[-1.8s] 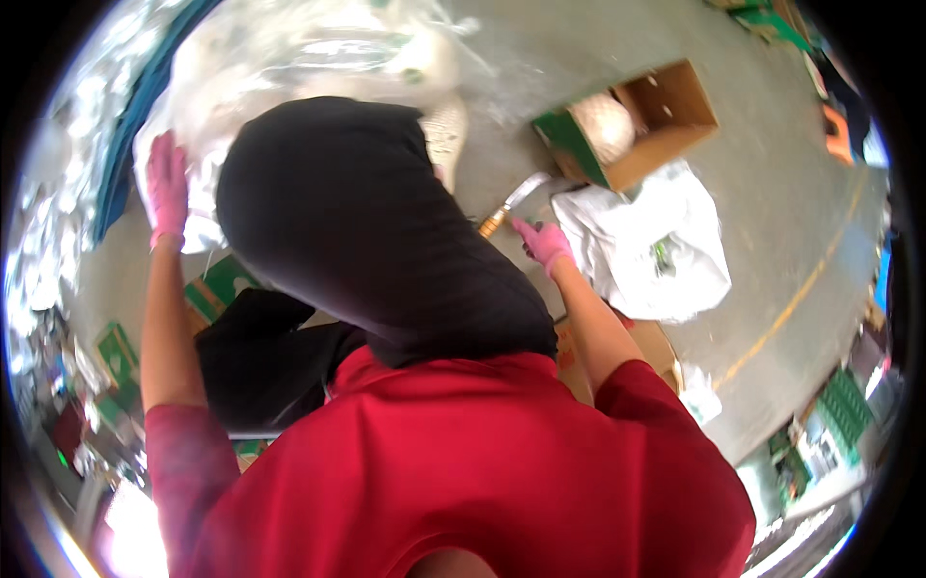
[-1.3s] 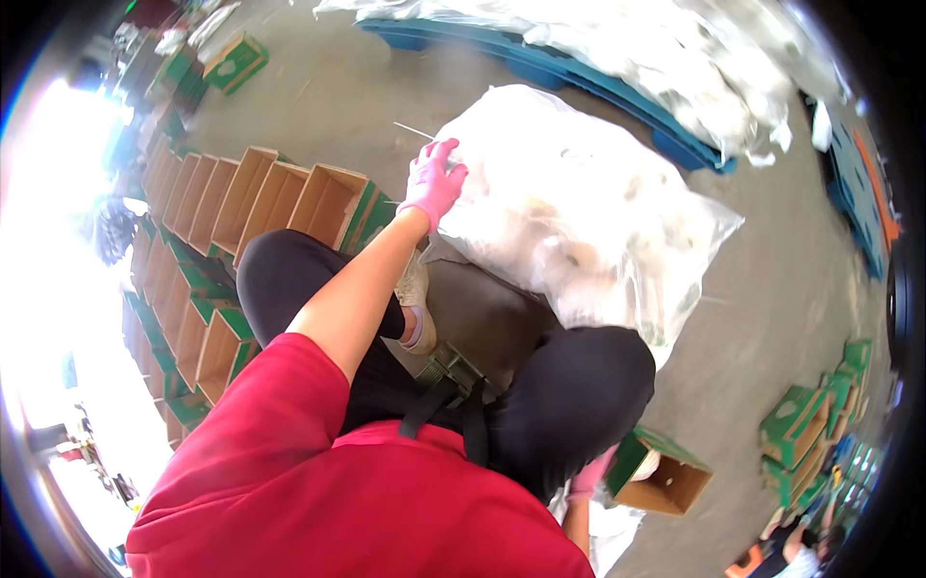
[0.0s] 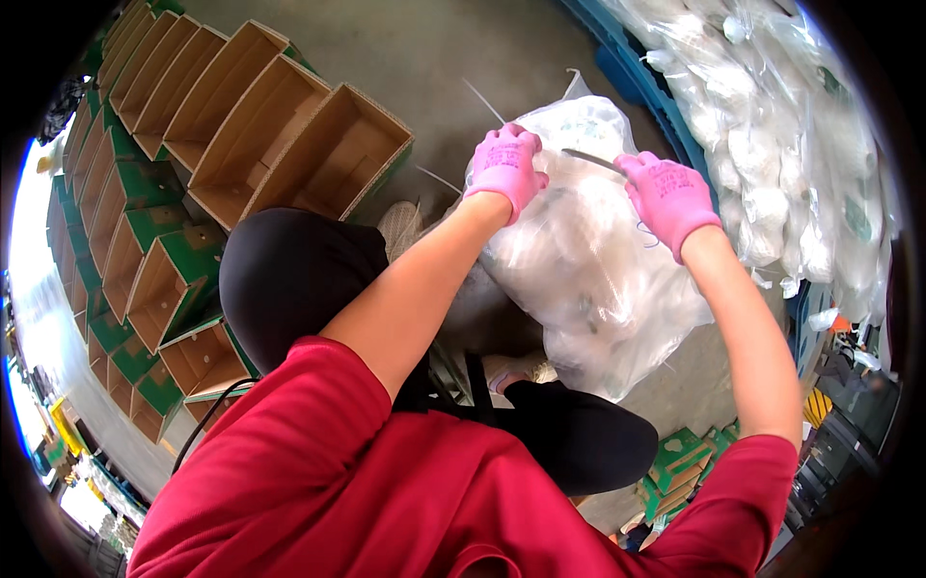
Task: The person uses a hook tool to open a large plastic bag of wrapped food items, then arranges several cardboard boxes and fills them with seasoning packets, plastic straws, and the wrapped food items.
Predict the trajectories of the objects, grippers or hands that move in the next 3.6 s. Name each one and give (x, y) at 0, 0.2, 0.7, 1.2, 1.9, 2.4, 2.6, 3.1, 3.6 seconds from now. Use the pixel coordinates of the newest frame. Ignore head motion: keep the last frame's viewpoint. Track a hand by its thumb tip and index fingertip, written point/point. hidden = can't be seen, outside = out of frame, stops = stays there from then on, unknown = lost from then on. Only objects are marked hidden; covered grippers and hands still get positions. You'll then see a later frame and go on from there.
curved hook knife with wooden handle: (602, 162) (589, 155) (627, 138) (577, 146) (605, 157) (744, 290) (694, 211) (685, 240) (690, 229)
left hand: (542, 181)/(534, 153) (549, 169)/(541, 140) (546, 131)/(549, 136) (536, 113)/(542, 116) (569, 148)/(560, 142) (565, 176)/(559, 167) (586, 197)/(568, 160) (601, 171)/(590, 165) (622, 205)/(603, 190)
right hand: (634, 186)/(627, 164) (613, 174)/(610, 159) (643, 159)/(647, 147) (586, 170)/(589, 159) (619, 175)/(627, 163) (752, 319)/(759, 293) (714, 241)/(717, 221) (701, 266)/(701, 248) (706, 262)/(708, 246)

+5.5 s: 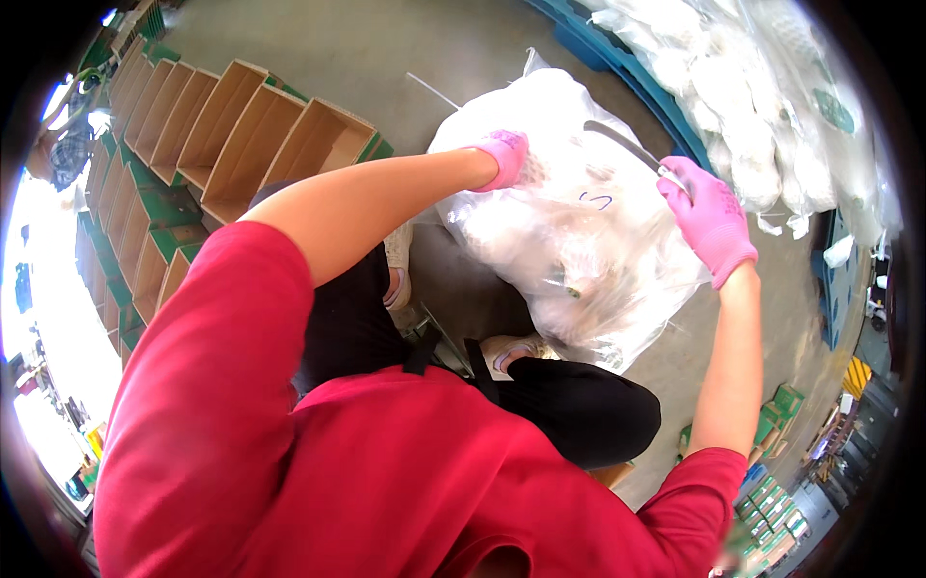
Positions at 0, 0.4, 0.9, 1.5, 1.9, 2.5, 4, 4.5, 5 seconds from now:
curved hook knife with wooden handle: (647, 159) (616, 142) (708, 278) (684, 273) (615, 169) (760, 307) (742, 369) (691, 262) (689, 323)
left hand: (516, 178)/(517, 151) (535, 168)/(538, 163) (575, 137)/(573, 125) (520, 176)/(510, 167) (523, 142)/(525, 140) (558, 200)/(556, 168) (593, 280)/(602, 249) (646, 283)/(632, 268) (642, 310)/(637, 305)
right hand: (664, 181)/(668, 163) (636, 164)/(639, 145) (715, 312)/(723, 292) (691, 294)/(701, 274) (633, 194)/(636, 177) (766, 332)/(775, 309) (747, 389)/(753, 372) (706, 276)/(713, 265) (700, 338)/(701, 334)

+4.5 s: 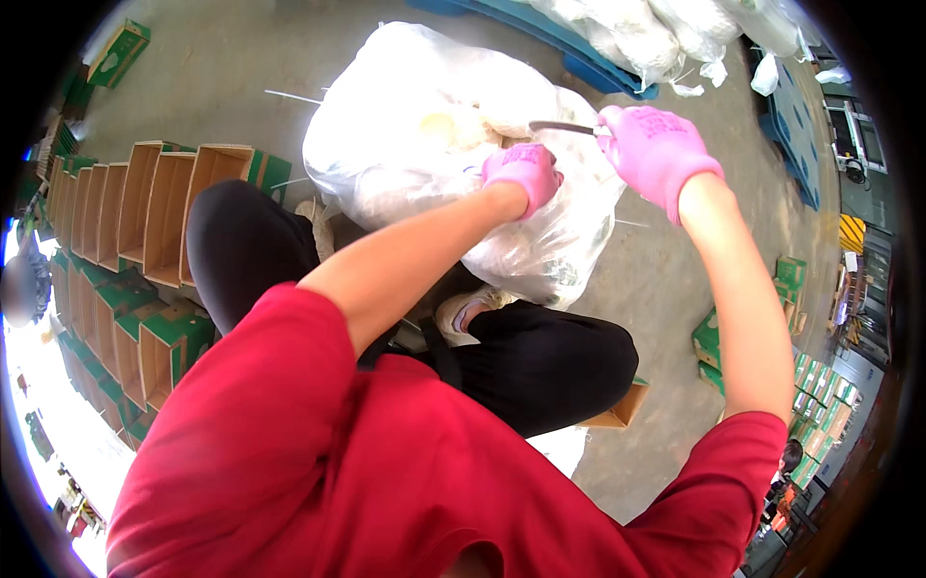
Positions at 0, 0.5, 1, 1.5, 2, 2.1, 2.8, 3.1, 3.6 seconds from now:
curved hook knife with wooden handle: (582, 129) (620, 199) (609, 213) (540, 411) (496, 405) stops
coconut in white foam net: hidden hidden hidden (575, 378) (575, 378) (575, 378) (577, 380) (599, 392) (599, 392)
coconut in white foam net: hidden hidden (480, 192) (480, 192) (480, 192) (480, 192) (463, 189) (460, 154) (640, 458)
left hand: (560, 180)/(543, 173) (562, 206)/(557, 204) (549, 254)/(549, 253) (450, 280)/(482, 251) (444, 191)/(454, 166) (454, 189)/(472, 158) (477, 171)/(471, 161) (439, 128)/(453, 129) (635, 396)/(651, 384)
right hand: (611, 138)/(618, 127) (646, 212)/(647, 209) (628, 234)/(630, 219) (534, 420)/(537, 403) (549, 420)/(551, 419) (591, 420)/(591, 417) (587, 383)/(590, 361) (613, 386)/(619, 378) (629, 493)/(642, 451)

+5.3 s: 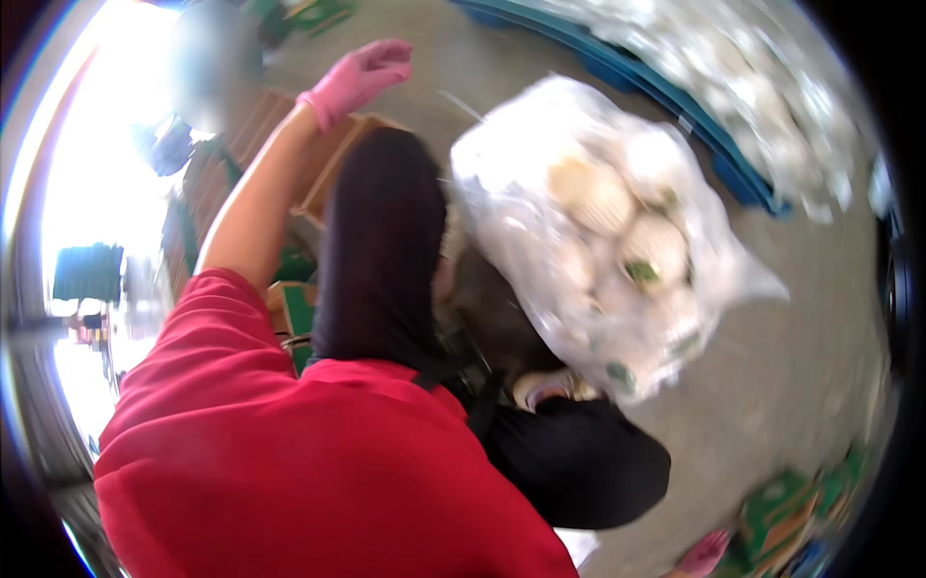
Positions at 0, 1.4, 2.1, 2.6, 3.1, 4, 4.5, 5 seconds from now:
green cardboard box: (330, 171) (396, 68) (678, 512) (684, 468) stops
green cardboard box: hidden (310, 86) (736, 454) (743, 415) stops
green cardboard box: hidden (241, 92) (809, 404) (784, 360) stops
green cardboard box: hidden (201, 97) (853, 312) (810, 306) stops
green cardboard box: hidden hidden hidden hidden (283, 415) (286, 426) (311, 444) (241, 379)
green cardboard box: hidden hidden hidden hidden (284, 371) (321, 383) (343, 395) (285, 360)
green cardboard box: hidden hidden hidden hidden (274, 285) (274, 285) (274, 285) (310, 257)
green cardboard box: hidden hidden hidden hidden (251, 262) (251, 262) (251, 262) (307, 190)
left hand: (419, 83)/(419, 62) (237, 113)/(233, 111) (813, 330)/(811, 334) (700, 197)/(725, 186) (273, 333)/(278, 332) (310, 398)/(323, 415) (346, 408)/(339, 417) (303, 393)/(304, 397)
right hand: (726, 549)/(728, 539) (425, 58)/(444, 64) (639, 522)/(647, 517) (643, 488)/(633, 478) (686, 166)/(698, 146) (283, 257)/(273, 238) (289, 262)/(268, 250) (307, 228)/(311, 228)

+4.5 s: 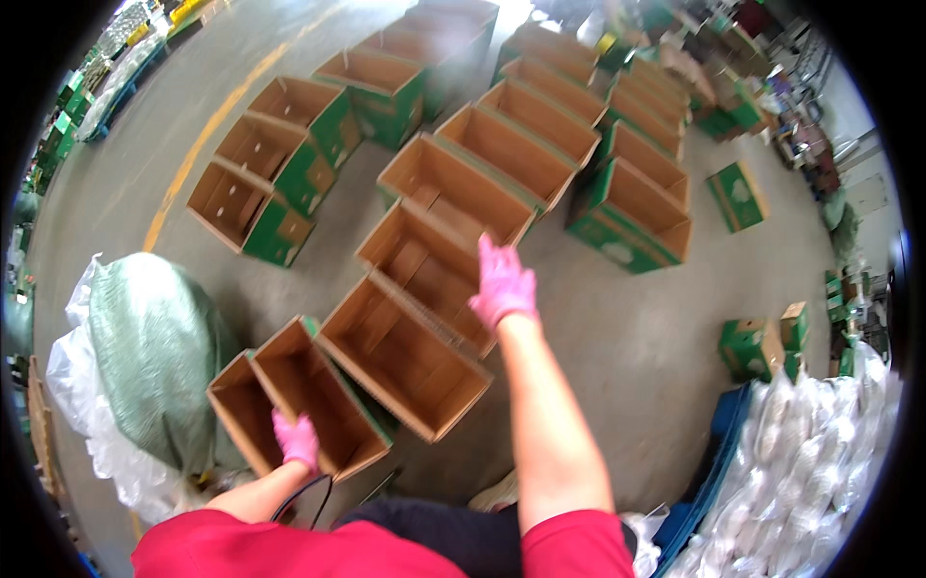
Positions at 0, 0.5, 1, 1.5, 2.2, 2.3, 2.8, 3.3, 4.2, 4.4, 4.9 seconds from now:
green cardboard box: (243, 412) (290, 423) hidden hidden outside stops
green cardboard box: (320, 397) (343, 390) outside outside outside stops
green cardboard box: (404, 357) (427, 403) outside outside outside stops
green cardboard box: (427, 275) (504, 356) outside outside outside stops
green cardboard box: (457, 192) (593, 299) outside hidden outside stops
white woven sack: outside outside outside outside outside outside outside (269, 536) outside outside outside
left hand: (308, 412)/(289, 399) (298, 372)/(289, 354) unknown
right hand: (484, 295)/(498, 242) (559, 399)/(557, 392) unknown

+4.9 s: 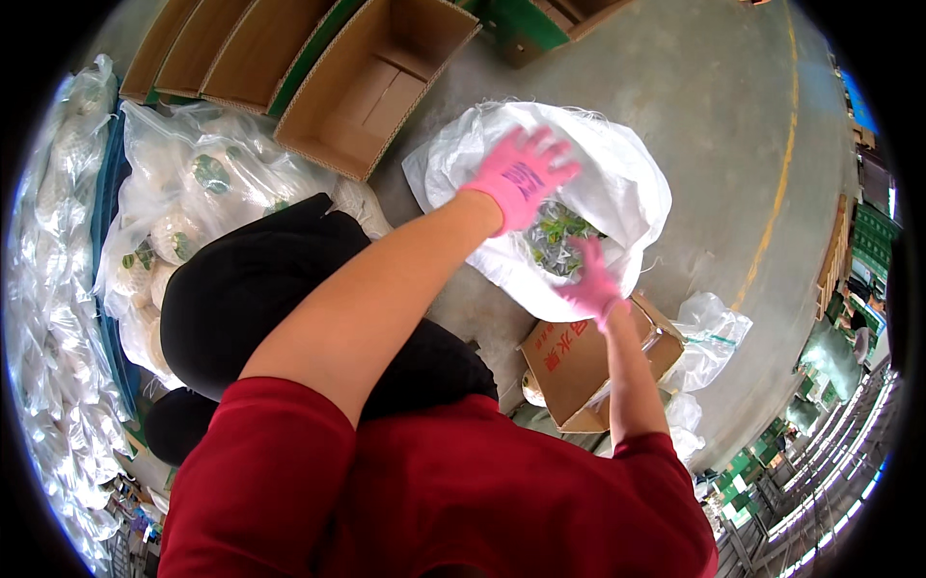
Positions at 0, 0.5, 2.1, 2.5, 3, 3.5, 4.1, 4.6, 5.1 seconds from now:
bunch of green and silver packets: (561, 238) (561, 238) (606, 212) (563, 173) outside outside outside (161, 16) hidden
left hand: (522, 189)/(563, 153) (530, 147)/(521, 133) (613, 151)/(579, 105) (591, 172)/(596, 149) outside outside outside (146, 13)/(159, 3) (180, 36)/(173, 19)
right hand: (556, 289)/(572, 240) (605, 304)/(605, 288) (596, 224)/(621, 185) (544, 206)/(557, 151) outside outside outside unknown

